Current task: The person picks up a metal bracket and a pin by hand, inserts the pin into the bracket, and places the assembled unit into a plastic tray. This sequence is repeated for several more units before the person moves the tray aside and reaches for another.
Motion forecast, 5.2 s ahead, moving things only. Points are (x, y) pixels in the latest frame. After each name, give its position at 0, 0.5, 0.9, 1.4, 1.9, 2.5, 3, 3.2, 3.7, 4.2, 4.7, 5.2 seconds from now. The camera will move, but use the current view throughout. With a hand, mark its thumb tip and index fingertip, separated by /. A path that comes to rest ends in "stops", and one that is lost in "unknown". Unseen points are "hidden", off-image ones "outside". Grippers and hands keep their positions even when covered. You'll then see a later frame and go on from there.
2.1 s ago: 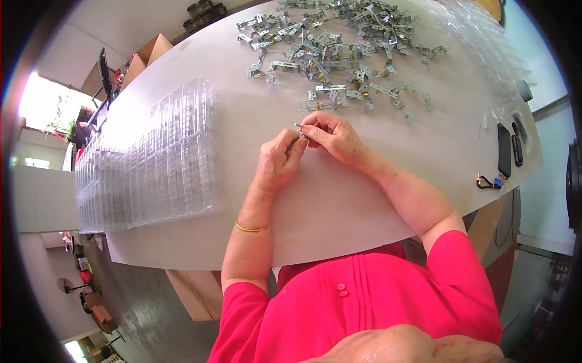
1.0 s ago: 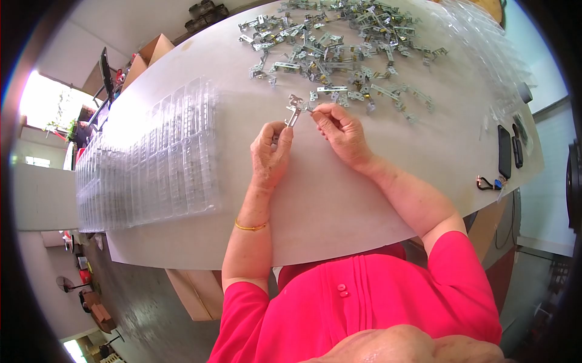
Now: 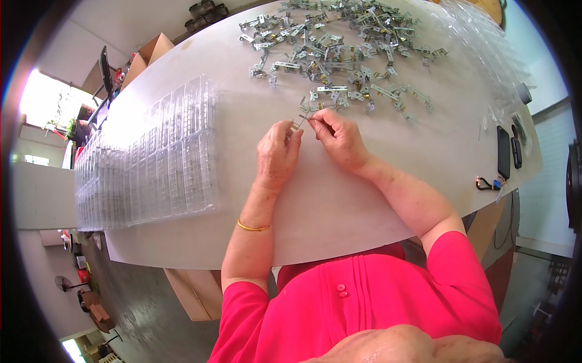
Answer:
silver metal bracket: (299, 118) (279, 114) (275, 116) (275, 112) (169, 99) (111, 157) (124, 145) (127, 144) (119, 157) hidden hidden hidden
silver metal bracket: (323, 104) (323, 104) (323, 104) (323, 104) (323, 104) (323, 104) (323, 104) (323, 104) (323, 104) (323, 104) (327, 105) (308, 133)
thin metal pin: (305, 117) (300, 124) (301, 123) (304, 119) (306, 116) (309, 117) (310, 118) (311, 118) (310, 119) (299, 135) (293, 162) (302, 139)
left hand: (299, 132)/(291, 124) (272, 125)/(270, 133) (267, 124)/(262, 132) (270, 124)/(266, 124) (166, 118)/(169, 118) (112, 162)/(113, 167) (123, 152)/(123, 153) (126, 151)/(125, 154) (97, 150)/(100, 150) (173, 114)/(173, 106) (313, 109)/(310, 94) (291, 127)/(290, 127)
right hand: (311, 126)/(313, 125) (309, 130)/(308, 130) (308, 129)/(307, 129) (310, 123)/(309, 125) (312, 121)/(309, 124) (315, 122)/(313, 125) (316, 124)/(315, 125) (316, 124)/(315, 125) (315, 124)/(314, 126) (306, 138)/(306, 138) (305, 161)/(303, 159) (310, 145)/(308, 149)

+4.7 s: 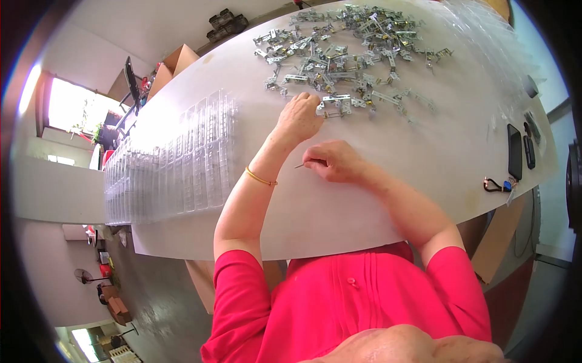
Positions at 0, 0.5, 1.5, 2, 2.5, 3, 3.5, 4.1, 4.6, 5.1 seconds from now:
silver metal bracket: (331, 113) (311, 139) (296, 131) (298, 133) (301, 137) (307, 144) (292, 132) (305, 138) (312, 147) (301, 142)
thin metal pin: (300, 165) (305, 145) (311, 125) (307, 130) (305, 133) (308, 133) (306, 130) (306, 132) (313, 131) (316, 126)
left hand: (319, 117)/(316, 104) (298, 134)/(298, 134) (291, 133)/(296, 138) (293, 135)/(296, 140) (296, 140)/(294, 141) (304, 145)/(302, 145) (286, 135)/(292, 138) (298, 142)/(297, 144) (307, 149)/(306, 148) (299, 142)/(300, 148)
right hand: (311, 164)/(309, 162) (312, 150)/(311, 154) (318, 128)/(316, 132) (314, 135)/(313, 138) (311, 140)/(309, 132) (312, 138)/(313, 137) (311, 135)/(313, 137) (315, 136)/(311, 135) (317, 134)/(312, 136) (309, 150)/(308, 148)

